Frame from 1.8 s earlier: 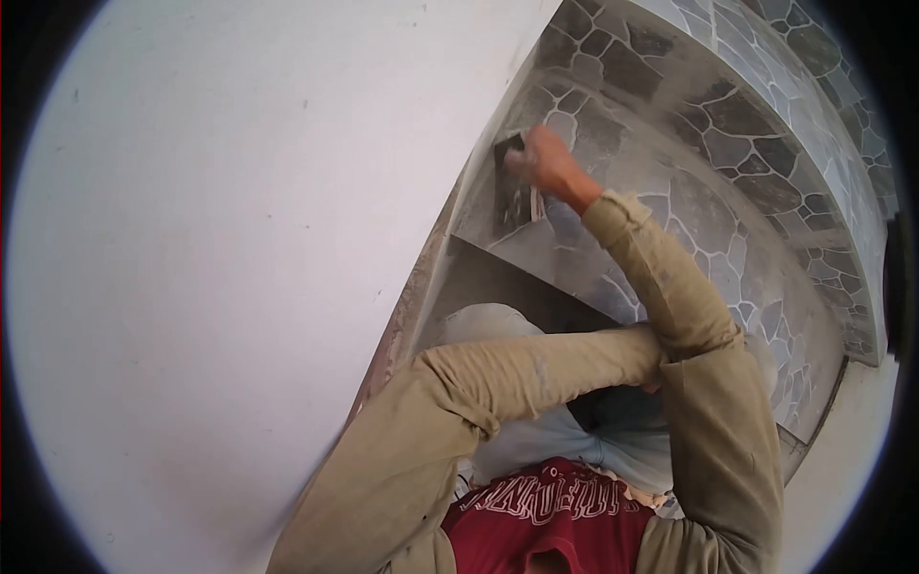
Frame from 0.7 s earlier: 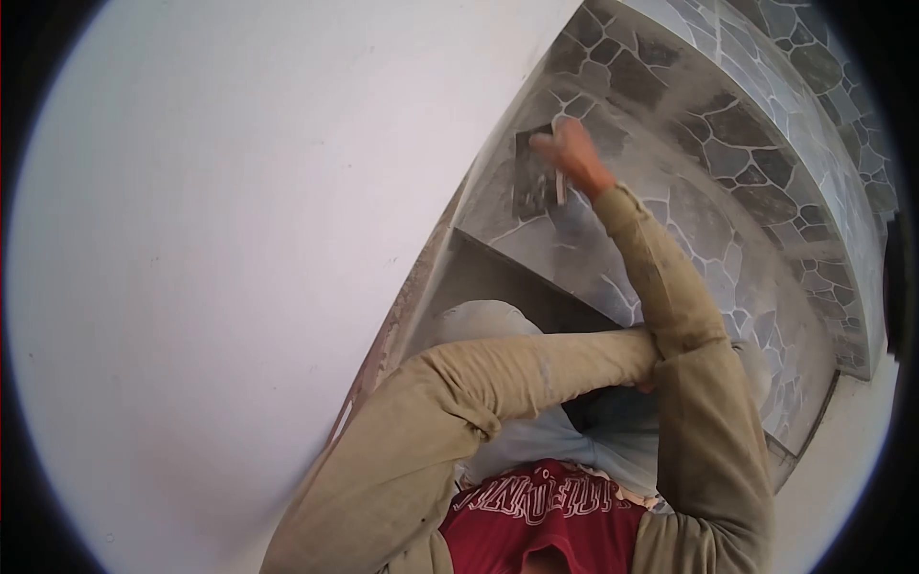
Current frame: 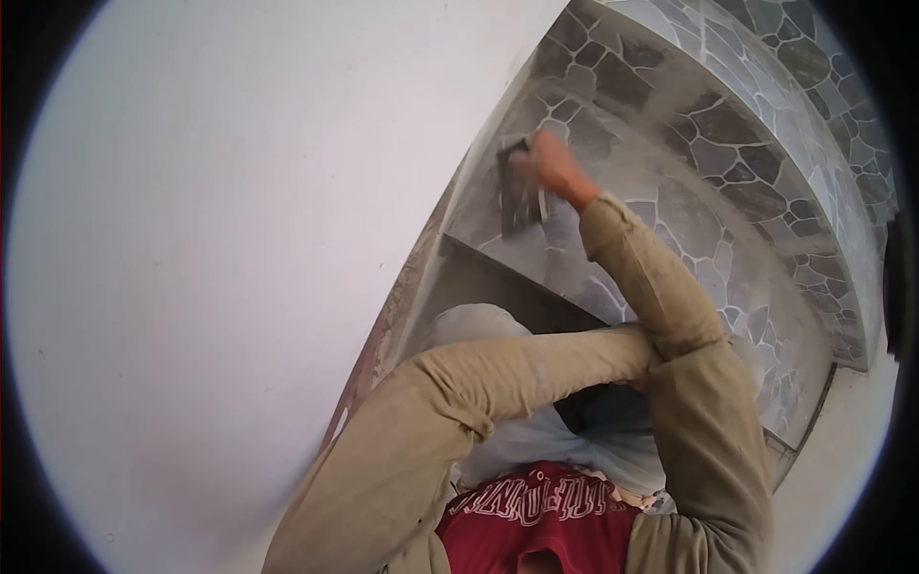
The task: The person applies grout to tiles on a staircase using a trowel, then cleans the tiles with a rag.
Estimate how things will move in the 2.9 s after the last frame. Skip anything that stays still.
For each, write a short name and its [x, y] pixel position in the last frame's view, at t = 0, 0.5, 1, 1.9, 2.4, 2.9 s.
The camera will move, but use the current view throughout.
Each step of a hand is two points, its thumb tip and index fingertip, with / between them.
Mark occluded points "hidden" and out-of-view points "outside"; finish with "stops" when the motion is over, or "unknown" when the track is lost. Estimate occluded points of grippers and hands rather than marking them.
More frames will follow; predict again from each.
dark rectangular grout trowel: [521, 187] [520, 186] [509, 199] [513, 188] [495, 225] [503, 207]
left hand: [640, 385]/[648, 374] [634, 384]/[644, 376] [649, 382]/[655, 369] [655, 374]/[652, 375] [655, 372]/[659, 366] [639, 362]/[641, 360]
right hand: [517, 164]/[531, 156] [515, 160]/[529, 159] [503, 163]/[522, 162] [506, 155]/[525, 154] [495, 186]/[511, 182] [498, 179]/[516, 177]

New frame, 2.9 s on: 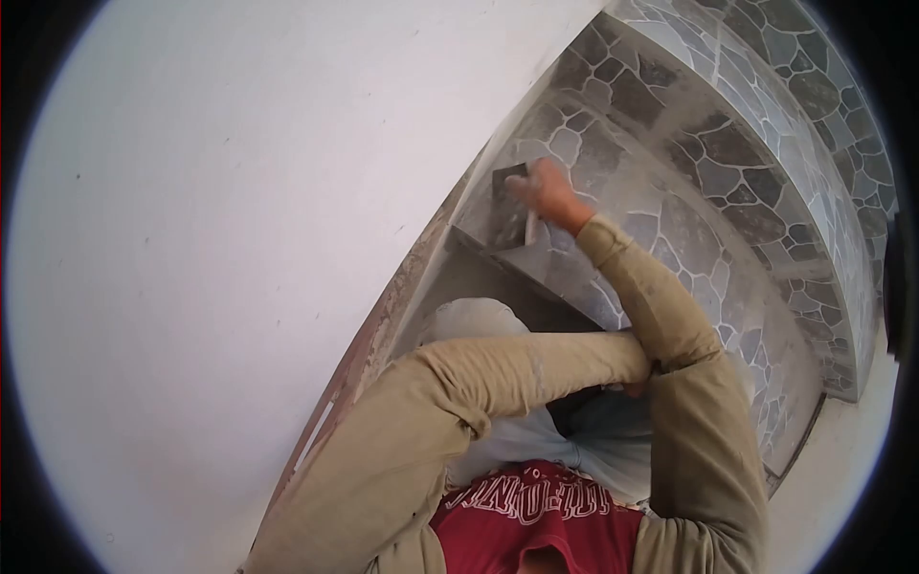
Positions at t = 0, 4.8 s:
dark rectangular grout trowel: [513, 207] [513, 162]
left hand: [631, 371]/[634, 369] [602, 397]/[605, 389]
right hand: [510, 178]/[528, 179] [519, 174]/[510, 170]

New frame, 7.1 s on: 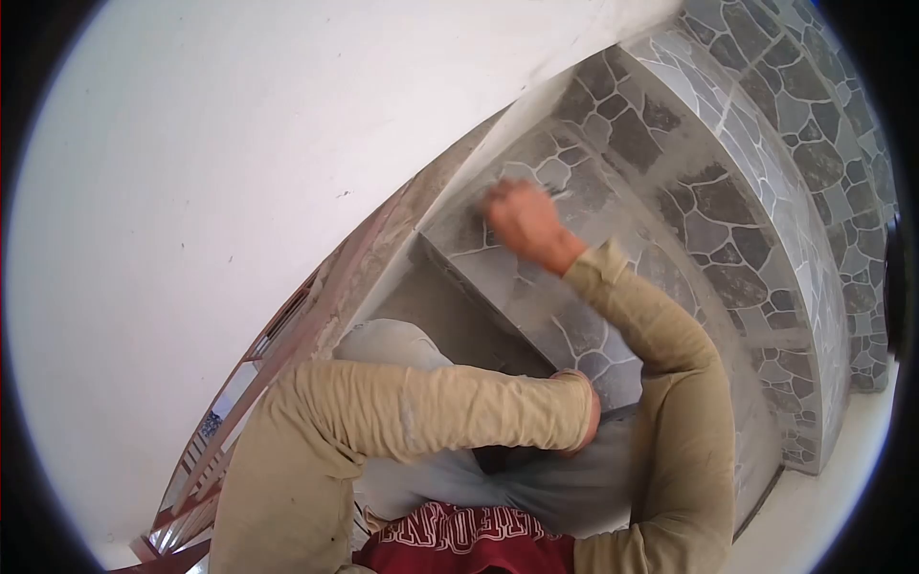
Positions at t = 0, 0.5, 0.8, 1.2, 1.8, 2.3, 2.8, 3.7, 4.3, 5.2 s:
dark rectangular grout trowel: [508, 198] [555, 170] [572, 166] [540, 170] [548, 160] [539, 165] [558, 156] stops
left hand: [552, 441]/[554, 433] [559, 440]/[558, 427] [568, 434]/[564, 421] [568, 432]/[565, 422] [591, 413]/[595, 400] unknown
right hand: [499, 212]/[492, 210] [553, 159]/[559, 149] [569, 151]/[574, 151] [550, 144]/[559, 143] [552, 143]/[564, 142] [545, 146]/[556, 150] [562, 134]/[574, 141] [566, 128]/[577, 131] [567, 133]/[580, 135] [563, 126]/[578, 129]

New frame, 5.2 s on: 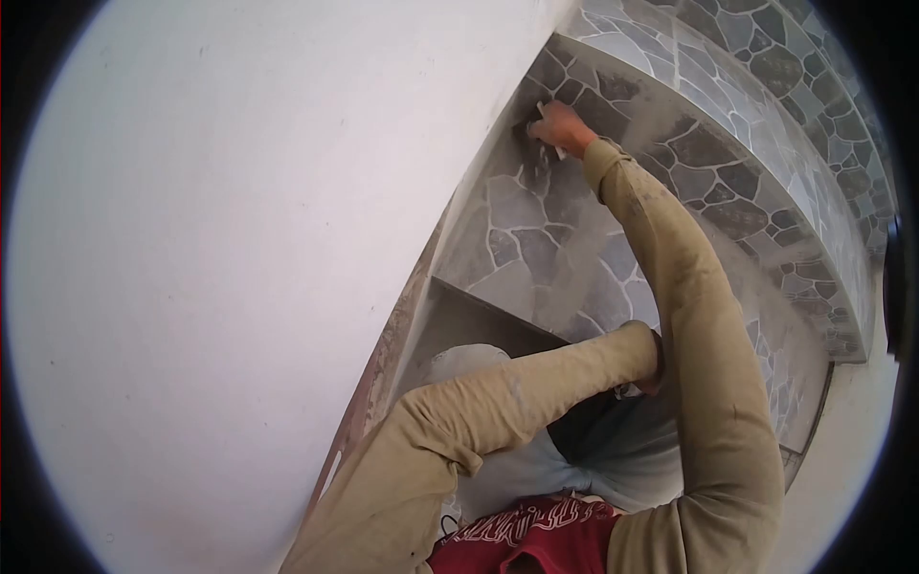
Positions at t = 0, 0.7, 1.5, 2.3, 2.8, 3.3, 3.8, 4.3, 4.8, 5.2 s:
dark rectangular grout trowel: [536, 149] [536, 146] [525, 154] [530, 159] [516, 186] [531, 157] [530, 151] [526, 162] [526, 160] [522, 170]
right hand: [527, 126]/[542, 122] [529, 129]/[541, 123] [519, 138]/[532, 132] [524, 137]/[539, 135] [510, 164]/[524, 160] [526, 132]/[538, 129] [526, 129]/[538, 127] [518, 145]/[531, 138] [520, 141]/[534, 138] [517, 152]/[529, 146]

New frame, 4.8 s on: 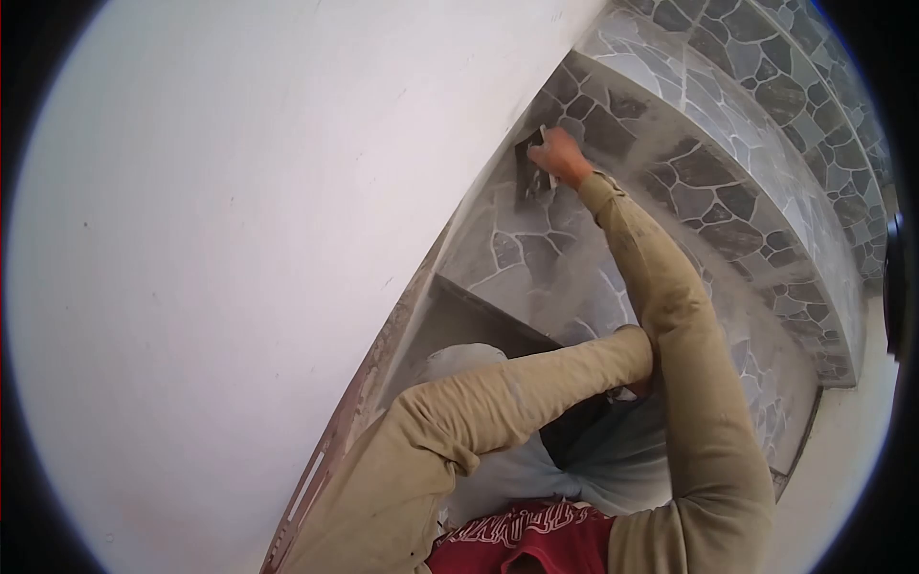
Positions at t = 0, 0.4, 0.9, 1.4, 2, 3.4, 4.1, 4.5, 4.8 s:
dark rectangular grout trowel: [534, 169] [529, 179] [536, 171] [532, 183] [531, 177] [568, 159] [515, 168] [547, 154] [539, 148]
left hand: [637, 382]/[643, 377] [633, 380]/[638, 372] [636, 382]/[639, 374] [636, 379]/[637, 371] [638, 380]/[636, 372] [642, 388]/[636, 373] [627, 382]/[615, 370] [641, 421]/[637, 412] [634, 415]/[631, 408]
right hand: [531, 150]/[543, 149] [526, 161]/[538, 156] [534, 155]/[546, 153] [529, 161]/[540, 156] [529, 159]/[541, 158] [565, 148]/[567, 147] [517, 168]/[521, 173] [548, 152]/[550, 149] [542, 152]/[539, 148]

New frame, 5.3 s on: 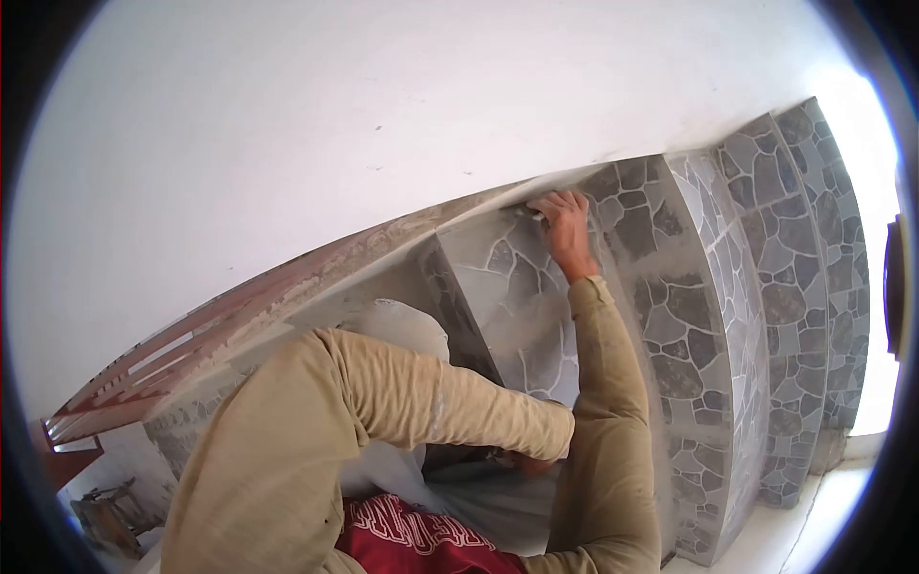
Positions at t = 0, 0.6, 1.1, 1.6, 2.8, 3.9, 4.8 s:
dark rectangular grout trowel: [540, 210] [509, 220] [469, 231] [572, 186] [610, 206] [530, 203] [577, 233]
right hand: [547, 212]/[537, 204] [519, 227]/[504, 219] [487, 236]/[472, 228] [587, 195]/[575, 180] [624, 213]/[618, 201] [537, 214]/[525, 200] [575, 231]/[570, 221]

